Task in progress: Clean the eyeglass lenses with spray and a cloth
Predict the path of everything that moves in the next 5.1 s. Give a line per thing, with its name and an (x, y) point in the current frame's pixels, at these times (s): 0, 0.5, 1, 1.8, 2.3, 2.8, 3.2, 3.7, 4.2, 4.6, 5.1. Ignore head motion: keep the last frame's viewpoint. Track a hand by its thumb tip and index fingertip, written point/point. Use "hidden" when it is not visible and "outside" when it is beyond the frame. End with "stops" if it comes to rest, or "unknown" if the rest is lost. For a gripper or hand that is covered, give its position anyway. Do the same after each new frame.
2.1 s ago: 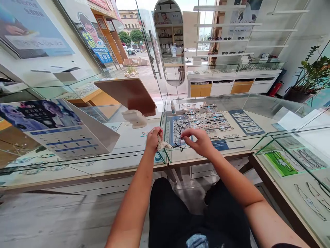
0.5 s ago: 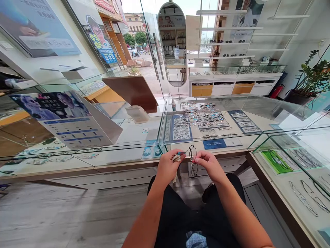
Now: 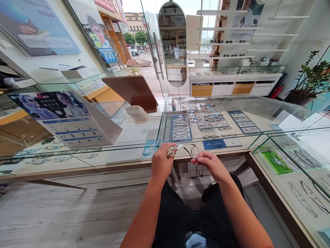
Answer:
thin black-framed eyeglasses: (196, 160) (181, 145) (183, 144) (192, 141) (205, 133) (217, 130) (219, 131) (219, 118) (180, 94) (184, 95) (182, 96)
beige cleaning cloth: (171, 152) (185, 170) (201, 189) (179, 166) (170, 158) (145, 124) stops
small white spray bottle: (174, 105) (174, 105) (174, 105) (174, 105) (174, 105) (174, 105) (174, 105) (172, 97) (167, 98) (173, 103) (179, 110)
right hand: (196, 158)/(200, 161) (183, 146)/(186, 149) (183, 144)/(186, 146) (193, 141)/(194, 143) (207, 133)/(206, 136) (218, 131)/(217, 133) (224, 129)/(223, 131) (217, 120)/(217, 122) (179, 93)/(181, 97) (182, 95)/(184, 98) (181, 96)/(183, 99)

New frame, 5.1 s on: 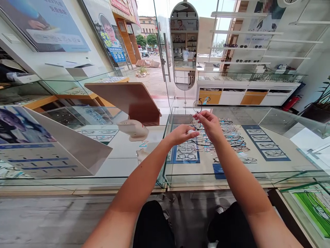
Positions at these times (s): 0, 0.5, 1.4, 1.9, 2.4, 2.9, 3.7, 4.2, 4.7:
thin black-framed eyeglasses: (197, 114) (195, 117) (200, 113) (202, 112) (203, 111) (197, 116) (189, 121) (197, 116) (202, 114)
small white spray bottle: (191, 132) (193, 135) (189, 129) (183, 124) (178, 119) (175, 118) (180, 119) (186, 124) (167, 113)
left hand: (201, 133)/(187, 136) (203, 137)/(188, 139) (195, 130)/(198, 120) unknown
right hand: (196, 115)/(197, 117) (194, 116)/(195, 119) (199, 113)/(199, 115) (202, 111)/(202, 113) (202, 111)/(203, 113) (196, 115)/(196, 118) (190, 121)/(191, 124) (197, 115)/(197, 118) (203, 112)/(202, 114)

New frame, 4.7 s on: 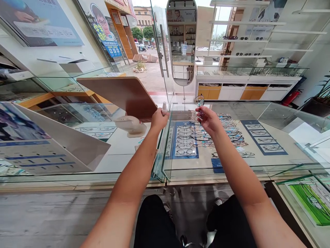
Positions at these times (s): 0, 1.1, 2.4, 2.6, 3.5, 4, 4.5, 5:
beige cleaning cloth: (137, 147) (137, 147) (153, 142) (169, 133) (196, 124) (194, 120) (194, 124) (192, 122)
small white spray bottle: (164, 109) hidden (160, 116) stops
left hand: (167, 114)/(165, 114) (166, 108)/(156, 95) (145, 128)/(145, 133) (160, 118)/(158, 123) (200, 116)/(193, 113) (201, 117)/(199, 118) (197, 117)/(195, 123) (192, 110)/(193, 119)

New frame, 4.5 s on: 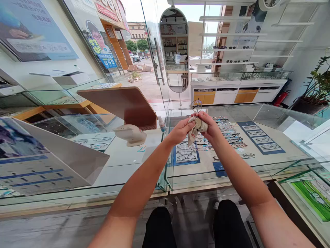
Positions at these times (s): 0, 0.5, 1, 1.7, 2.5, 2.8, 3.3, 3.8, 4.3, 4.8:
thin black-framed eyeglasses: (197, 114) (197, 114) (188, 120) (187, 125) (192, 117) (191, 118) (191, 118) (192, 117) stops
beige cleaning cloth: (195, 128) (193, 126) (190, 125) (186, 122) (187, 119) (187, 122) (188, 122) (188, 121) stops
left hand: (197, 121)/(196, 127) (192, 115)/(193, 124) unknown
right hand: (198, 114)/(198, 117) (197, 114)/(196, 116) (190, 121)/(191, 125) (189, 122)/(189, 126) (195, 115)/(195, 119) (193, 117)/(194, 120) (193, 117)/(194, 120) stops

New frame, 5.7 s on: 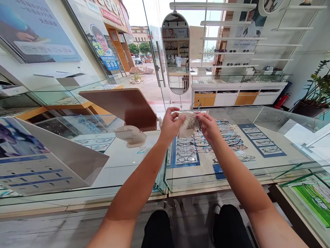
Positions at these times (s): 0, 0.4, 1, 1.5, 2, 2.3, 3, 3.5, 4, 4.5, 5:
thin black-framed eyeglasses: (198, 115) (195, 116) (197, 115) (198, 115) (197, 115) (195, 115) (189, 120) (189, 121) (190, 122) (186, 120) (186, 118)
beige cleaning cloth: (187, 125) (189, 124) (193, 130) (191, 128) (192, 129) (191, 129) (183, 120) (185, 122) (185, 122) (182, 119) (173, 117)
left hand: (186, 115)/(178, 110) (192, 120)/(186, 114) (199, 124)/(196, 127) (198, 119)/(194, 126) (199, 126)/(195, 127) (194, 118)/(193, 126) (181, 107)/(185, 116) (193, 123)/(188, 117) (188, 115)/(187, 118) (177, 107)/(179, 115) (184, 118)/(177, 117)
right hand: (196, 115)/(197, 117) (195, 116)/(196, 117) (196, 116)/(196, 119) (196, 117)/(195, 119) (195, 116)/(195, 118) (195, 117)/(194, 119) (188, 123)/(190, 125) (189, 123)/(192, 127) (189, 122)/(192, 127) (188, 123)/(189, 127) (194, 118)/(195, 123)

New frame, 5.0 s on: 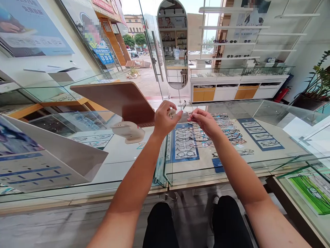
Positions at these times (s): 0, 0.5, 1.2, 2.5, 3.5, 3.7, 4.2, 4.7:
thin black-framed eyeglasses: (185, 112) (187, 115) (165, 51) (168, 56) (171, 56) stops
beige cleaning cloth: (172, 112) (176, 117) (125, 71) (124, 72) (130, 74) (130, 73) (130, 73) (133, 74)
left hand: (183, 112)/(175, 112) (193, 119)/(185, 106) (158, 64)/(132, 47) (158, 67)/(137, 48) (159, 70)/(143, 57) (161, 69)/(142, 59) (162, 68)/(141, 56) (162, 70)/(144, 59)
right hand: (193, 113)/(194, 117) (195, 113)/(195, 118) (178, 62)/(188, 31) (186, 73)/(192, 53) (183, 70)/(191, 48) (185, 70)/(191, 49) (183, 73)/(191, 55) (183, 68)/(189, 44)

